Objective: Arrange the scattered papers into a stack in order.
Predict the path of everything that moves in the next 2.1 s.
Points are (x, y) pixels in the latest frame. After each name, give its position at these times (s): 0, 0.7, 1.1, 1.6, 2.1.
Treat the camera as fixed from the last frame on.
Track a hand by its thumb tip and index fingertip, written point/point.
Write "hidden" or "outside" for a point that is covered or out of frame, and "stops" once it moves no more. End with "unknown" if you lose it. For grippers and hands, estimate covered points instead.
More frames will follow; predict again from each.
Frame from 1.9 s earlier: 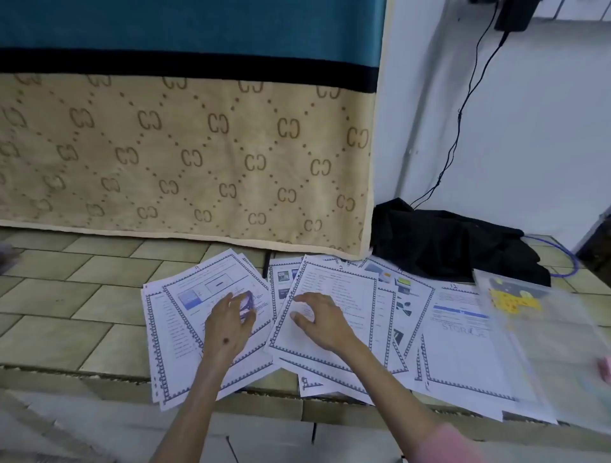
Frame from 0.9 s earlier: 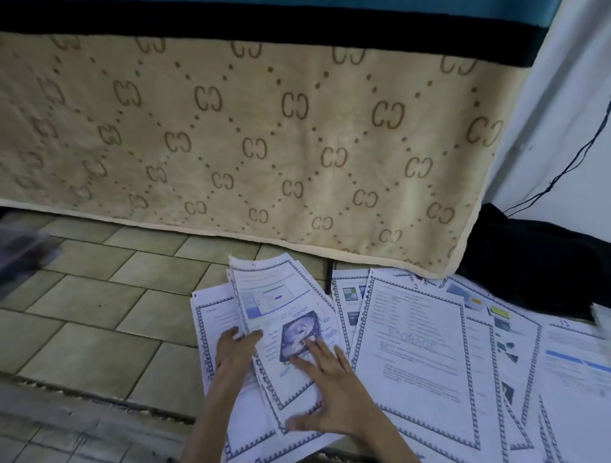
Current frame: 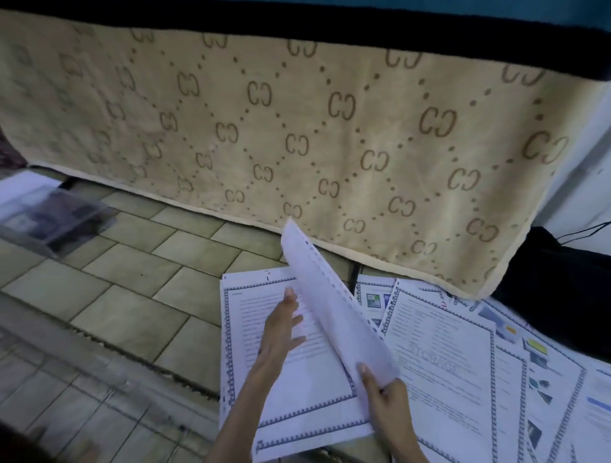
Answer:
bordered text sheet numbered 1 (front of stack): (291, 344) (271, 335) (259, 247) (237, 192) (384, 320)
sheet with hard drive picture: (336, 310) (303, 306) (305, 339) (308, 343) (271, 328)
left hand: (293, 291)/(301, 295) (226, 308)/(228, 311) (226, 228)/(230, 223) (167, 174)/(176, 174) (336, 287)/(341, 290)
right hand: (349, 360)/(374, 398) (342, 377)/(335, 336) (304, 402)/(316, 363) (326, 364)/(322, 360) (494, 319)/(438, 321)

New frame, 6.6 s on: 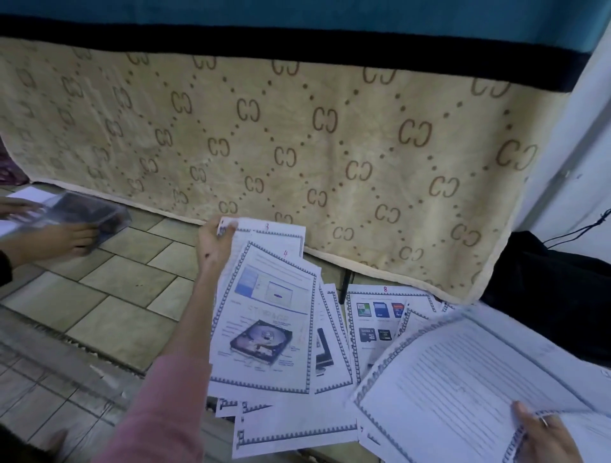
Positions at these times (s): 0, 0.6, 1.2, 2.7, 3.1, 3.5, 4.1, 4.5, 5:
bordered text sheet numbered 1 (front of stack): hidden (435, 369) (432, 371) (365, 368) (383, 324) (409, 279) (402, 287) (469, 324) (414, 329)
sheet with hard drive picture: (267, 320) (267, 320) (267, 320) (267, 320) (267, 320) (267, 320) (267, 320) (313, 384) (323, 337)
bordered text sheet numbered 2: hidden (481, 308) (475, 304) (365, 286) (429, 244) (447, 197) hidden hidden hidden
bordered text sheet numbered 3: (267, 237) (276, 215) (288, 253) (317, 327) (345, 260) (349, 227) hidden hidden hidden
left hand: (235, 222)/(231, 224) (284, 118)/(288, 119) (329, 159)/(329, 160) (348, 310)/(327, 287) (362, 307)/(358, 297) (374, 281)/(368, 263) (369, 297)/(366, 286) (310, 328)/(280, 306) (317, 268)/(315, 270)

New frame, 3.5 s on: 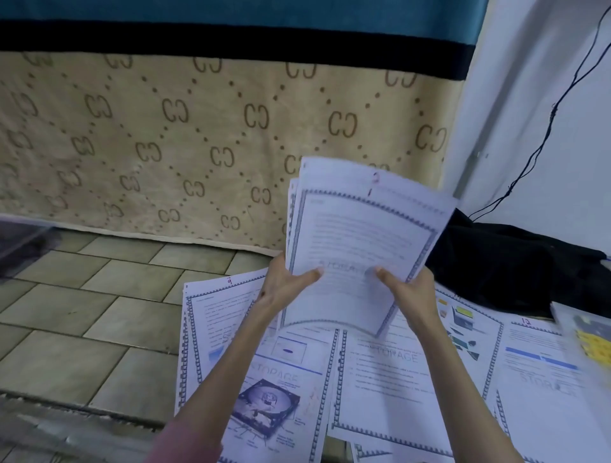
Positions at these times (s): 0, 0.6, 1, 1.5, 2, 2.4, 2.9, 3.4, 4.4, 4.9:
bordered text sheet numbered 1 (front of stack): (353, 263) (348, 271) (413, 297) (366, 310) (302, 308) (381, 271) (412, 339) (401, 355) (391, 286) (398, 269)
sheet with hard drive picture: (277, 387) (277, 387) (272, 383) (275, 335) (229, 335) (312, 312) hidden hidden hidden hidden
bordered text sheet numbered 5: (391, 377) (391, 377) (391, 377) (391, 377) (391, 377) (391, 377) (391, 377) (426, 462) hidden hidden
left hand: (321, 268)/(314, 252) (319, 286)/(316, 275) (268, 326)/(236, 309) (266, 265)/(266, 268) (256, 251)/(276, 263) (287, 269)/(299, 285) (335, 305)/(334, 308) (366, 323)/(346, 312) (356, 266)/(347, 247) (371, 259)/(349, 252)
right hand: (376, 265)/(384, 249) (376, 282)/(376, 274) (422, 320)/(432, 325) (384, 320)/(381, 319) (328, 314)/(322, 309) (396, 289)/(387, 285) (437, 343)/(439, 332) (422, 359)/(429, 337) (434, 284)/(441, 266) (428, 268)/(436, 259)

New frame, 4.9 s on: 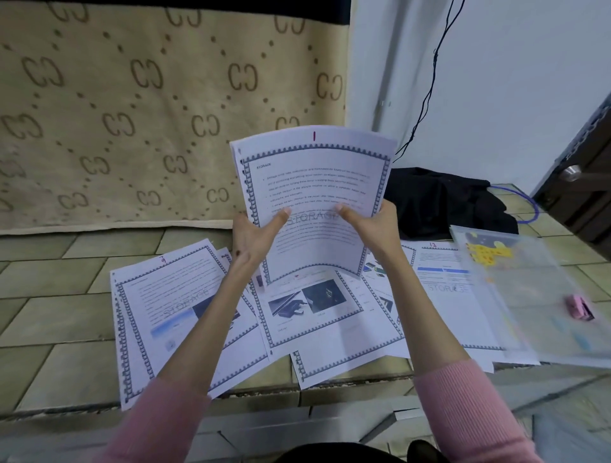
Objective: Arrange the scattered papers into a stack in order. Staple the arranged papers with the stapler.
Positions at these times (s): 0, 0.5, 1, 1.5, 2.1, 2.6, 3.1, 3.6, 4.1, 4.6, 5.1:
bordered text sheet numbered 1 (front of stack): (313, 212) (310, 219) (315, 235) (324, 236) (352, 239) (436, 278) (440, 280) (443, 277) (443, 267) (436, 272) (433, 279)
small pink stapler: (579, 307) (579, 307) (579, 307) (579, 307) (579, 307) (579, 307) (574, 271) (569, 235) (438, 152) (427, 163) (419, 170)
left hand: (287, 206)/(269, 204) (284, 234)/(277, 227) (292, 259)/(277, 251) (301, 267)/(290, 256) (330, 277)/(321, 265) (414, 272)/(413, 265) (423, 271)/(413, 265) (422, 267)/(420, 259) (416, 258)/(416, 248) (407, 264)/(409, 252) (403, 269)/(408, 256)
right hand: (337, 206)/(343, 196) (332, 235)/(337, 226) (331, 259)/(341, 245) (339, 265)/(348, 252) (369, 269)/(375, 258) (455, 306)/(456, 302) (563, 295)/(583, 306) (564, 232)/(556, 237) (435, 156)/(429, 143) (422, 165)/(418, 157) (419, 171)/(409, 163)

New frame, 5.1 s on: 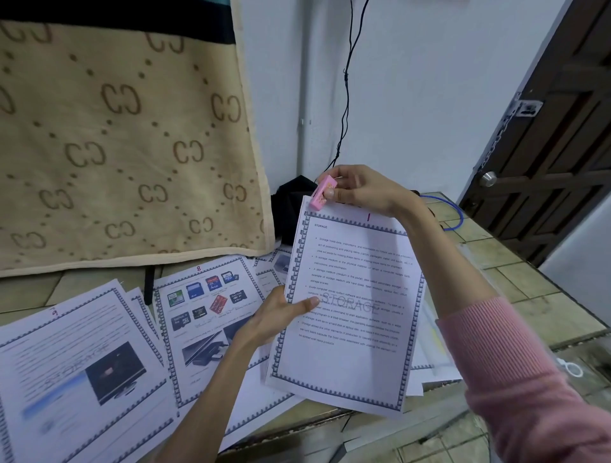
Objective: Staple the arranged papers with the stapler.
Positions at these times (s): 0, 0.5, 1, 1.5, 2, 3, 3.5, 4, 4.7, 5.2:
bordered text sheet numbered 1 (front of stack): (350, 305) (347, 323) (341, 330) (322, 339) (266, 364) (271, 348) (271, 343) (271, 346) (264, 345) (272, 347)
small pink stapler: (323, 193) (325, 209) (323, 209) (308, 218) (289, 252) (280, 245) (282, 243) (280, 247) (272, 251) (271, 249)
left hand: (320, 298)/(325, 283) (317, 309)/(323, 291) (313, 312)/(319, 293) (295, 323)/(299, 305) (253, 346)/(258, 325) (256, 338)/(265, 318) (253, 335)/(264, 315) (270, 253)/(269, 251) (265, 255)/(265, 252) (261, 255)/(263, 253)
right hand: (325, 193)/(317, 185) (316, 229)/(323, 206) (312, 218)/(309, 216) (296, 232)/(311, 207) (276, 261)/(275, 252) (271, 249)/(269, 252) (270, 248)/(269, 251) (267, 256)/(273, 246) (267, 254)/(268, 258) (261, 253)/(264, 257)

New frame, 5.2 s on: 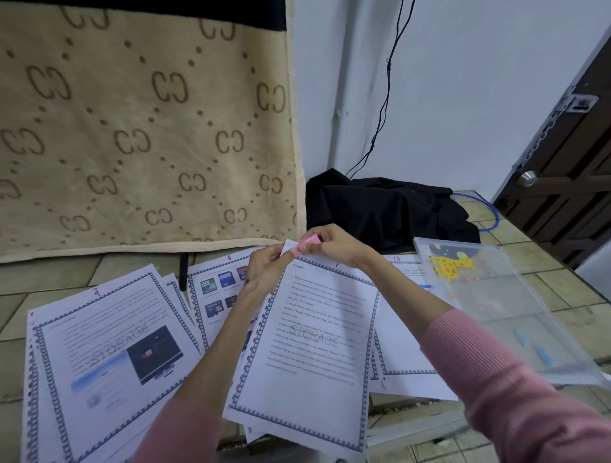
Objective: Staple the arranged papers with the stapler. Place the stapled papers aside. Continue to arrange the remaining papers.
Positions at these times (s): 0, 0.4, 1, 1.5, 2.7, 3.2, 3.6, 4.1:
bordered text sheet numbered 1 (front of stack): (310, 342) (298, 340) (240, 340) (260, 297) (475, 288) (477, 291) (479, 296) (479, 296)
small pink stapler: (307, 243) (295, 246) (309, 294) hidden (306, 294) stops
left hand: (297, 249)/(298, 246) (286, 268)/(288, 267) (192, 282)/(199, 280) (220, 304)/(220, 296) (394, 330)/(375, 302) (390, 338)/(374, 303) (302, 304)/(299, 284) (277, 319)/(260, 297)
right hand: (297, 247)/(299, 250) (291, 252)/(290, 247) (298, 300)/(310, 292) (302, 299)/(295, 289) (529, 314)/(523, 322) (518, 325)/(520, 326) (358, 286)/(366, 272) (311, 307)/(321, 284)

